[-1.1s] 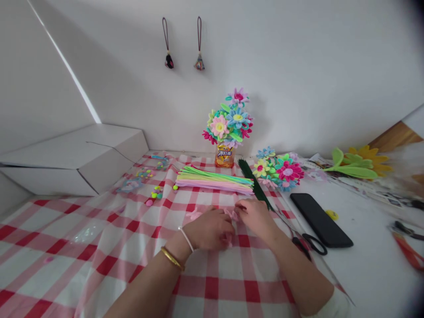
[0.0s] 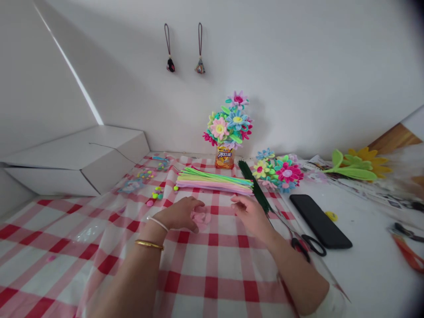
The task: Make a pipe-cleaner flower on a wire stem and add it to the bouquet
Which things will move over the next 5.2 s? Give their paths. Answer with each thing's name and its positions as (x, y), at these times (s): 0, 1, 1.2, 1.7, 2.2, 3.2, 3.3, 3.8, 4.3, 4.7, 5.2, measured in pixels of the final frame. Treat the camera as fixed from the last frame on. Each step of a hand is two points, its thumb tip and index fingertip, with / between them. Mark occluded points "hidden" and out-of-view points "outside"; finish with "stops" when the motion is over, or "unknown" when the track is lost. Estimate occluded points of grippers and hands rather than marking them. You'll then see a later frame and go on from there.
bunch of short pink pipe-cleaner pieces: (201, 217) hidden hidden hidden (186, 212) stops
pink pipe cleaner: hidden hidden hidden (218, 148) (220, 206) (233, 224) (233, 222) (234, 225) (233, 226) (231, 224) (243, 232)
pink pipe cleaner: hidden hidden hidden (218, 148) (220, 206) (232, 224) (232, 222) (232, 225) (231, 226) (228, 223) (231, 230)
left hand: (196, 230)/(204, 207) (205, 204)/(204, 210) (206, 207)/(205, 211) (206, 201)/(209, 206) (220, 199)/(221, 203) (239, 223)/(239, 225) (238, 221)/(238, 223) (238, 223)/(238, 226) (238, 227)/(234, 228) (237, 223)/(234, 227) (239, 227)/(239, 231)
right hand: (234, 205)/(230, 201) (227, 186)/(226, 186) (226, 183)/(224, 184) (231, 164)/(230, 166) (224, 220)/(225, 226) (241, 203)/(238, 205) (242, 202)/(239, 204) (244, 202)/(243, 204) (246, 200)/(245, 202) (271, 186)/(272, 185) (270, 188)/(271, 188)

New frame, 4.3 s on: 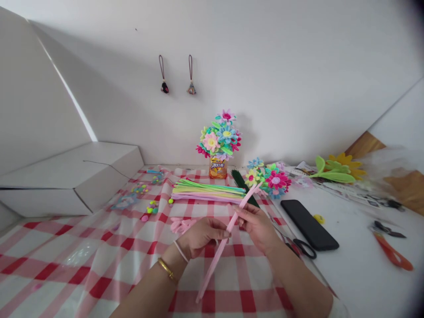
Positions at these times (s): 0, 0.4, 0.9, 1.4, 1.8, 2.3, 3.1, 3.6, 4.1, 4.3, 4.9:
pink pipe cleaner: (227, 235) (224, 234) (236, 240) (234, 241) (228, 233) (230, 234) (229, 237) (227, 232) (223, 219) (224, 222) (223, 223)
pink pipe cleaner: (225, 235) (224, 233) (231, 239) (239, 239) (235, 233) (237, 234) (235, 237) (234, 232) (228, 218) (229, 221) (227, 222)
left hand: (231, 236)/(228, 237) (230, 232)/(228, 236) (232, 235)/(232, 240) (236, 236)/(236, 245) (233, 232)/(232, 235) (232, 232)/(233, 236) (235, 238)/(233, 243) (232, 229)/(229, 233) (223, 218)/(222, 223) (225, 221)/(224, 226) (226, 221)/(224, 224)
right hand: (238, 208)/(237, 211) (260, 194)/(261, 193) (258, 196)/(259, 196) (257, 196)/(257, 199) (260, 195)/(259, 194) (258, 195)/(255, 193) (255, 198)/(254, 199) (259, 196)/(258, 194) (262, 194)/(261, 193) (262, 194)/(260, 192) (240, 213)/(238, 214)

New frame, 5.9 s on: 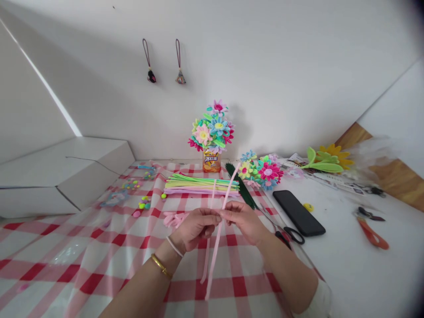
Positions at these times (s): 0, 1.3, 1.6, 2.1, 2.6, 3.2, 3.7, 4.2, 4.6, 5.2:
pink pipe cleaner: (221, 221) (207, 222) (215, 231) (215, 235) (209, 236) (207, 245) (206, 245) (208, 234) (206, 222) (202, 208)
left hand: (222, 219)/(222, 221) (207, 201)/(205, 204) (217, 212)/(216, 214) (220, 216)/(222, 218) (222, 216)/(225, 219) (221, 215)/(225, 219) (222, 219)/(225, 220) (222, 218)/(221, 218) (214, 206)/(213, 208) (209, 201)/(207, 205)
right hand: (223, 212)/(223, 214) (215, 224)/(206, 220) (220, 214)/(218, 212) (222, 219)/(222, 221) (223, 214)/(224, 217) (223, 214)/(220, 213) (223, 213)/(221, 216) (231, 208)/(228, 206) (284, 230)/(286, 231) (283, 237)/(276, 233)

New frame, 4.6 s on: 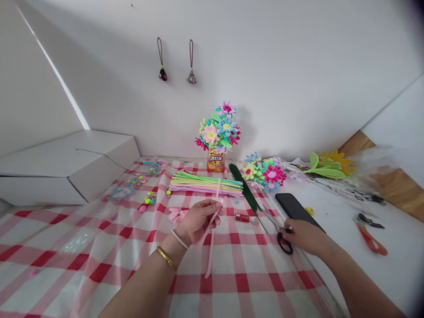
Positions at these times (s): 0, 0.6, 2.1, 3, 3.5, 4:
pink pipe cleaner: (213, 219) (209, 206) (223, 203) (221, 206) (180, 223) (180, 223)
black-handled scissors: (279, 229) (289, 230) (237, 216) (239, 217) (242, 208) (241, 208)
left hand: (222, 204)/(221, 207) (218, 200)/(215, 203) (226, 207)/(224, 219) (224, 210)/(229, 214) (190, 194)/(187, 199) (211, 217)/(207, 222)
right hand: (287, 232)/(288, 232) (288, 237)/(280, 233) (245, 222)/(226, 227) (233, 225)/(242, 238) (235, 211)/(235, 215) (234, 212)/(234, 215)

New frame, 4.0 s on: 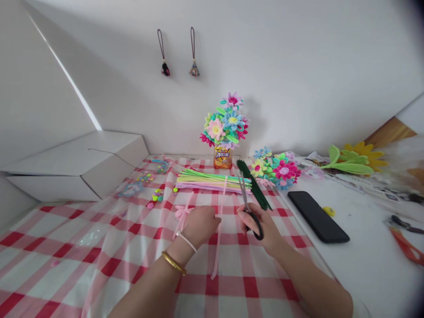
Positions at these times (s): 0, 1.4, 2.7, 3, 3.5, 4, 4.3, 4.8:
pink pipe cleaner: (219, 227) (227, 240) (226, 233) (226, 234) (228, 234) (229, 234) (224, 218) (215, 206)
black-handled scissors: (247, 209) (253, 222) (264, 209) (264, 210) (264, 212) (265, 213) (266, 209) (240, 228)
left hand: (216, 216)/(213, 221) (241, 227)/(238, 228) (239, 216)/(240, 223) (241, 217)/(241, 225) (241, 219)/(243, 231) (242, 222)/(245, 233) (234, 206)/(234, 215) (219, 195)/(222, 194)
right hand: (241, 212)/(241, 215) (248, 223)/(246, 214) (250, 214)/(253, 202) (249, 219)/(252, 203) (247, 221)/(250, 205) (246, 223)/(250, 208) (252, 213)/(251, 204) (239, 236)/(231, 241)

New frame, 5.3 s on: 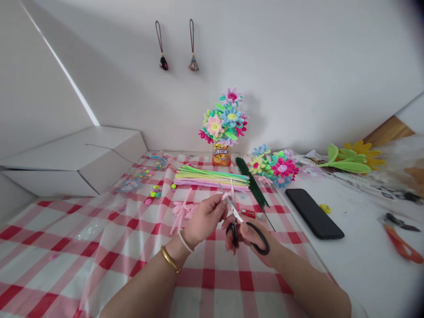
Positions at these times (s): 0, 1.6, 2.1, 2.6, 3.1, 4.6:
pink pipe cleaner: (222, 203) (200, 225) (194, 225) stops
black-handled scissors: (239, 220) (293, 223) (288, 227) stops
left hand: (229, 201)/(228, 213) (214, 191)/(214, 198) (192, 183)/(193, 183) (193, 188)/(194, 190) (212, 194)/(211, 204) (225, 207)/(222, 208)
right hand: (241, 224)/(231, 231) (295, 229)/(298, 232) (293, 231)/(297, 232) (230, 240)/(225, 233) (219, 217)/(215, 223) (224, 209)/(224, 212)

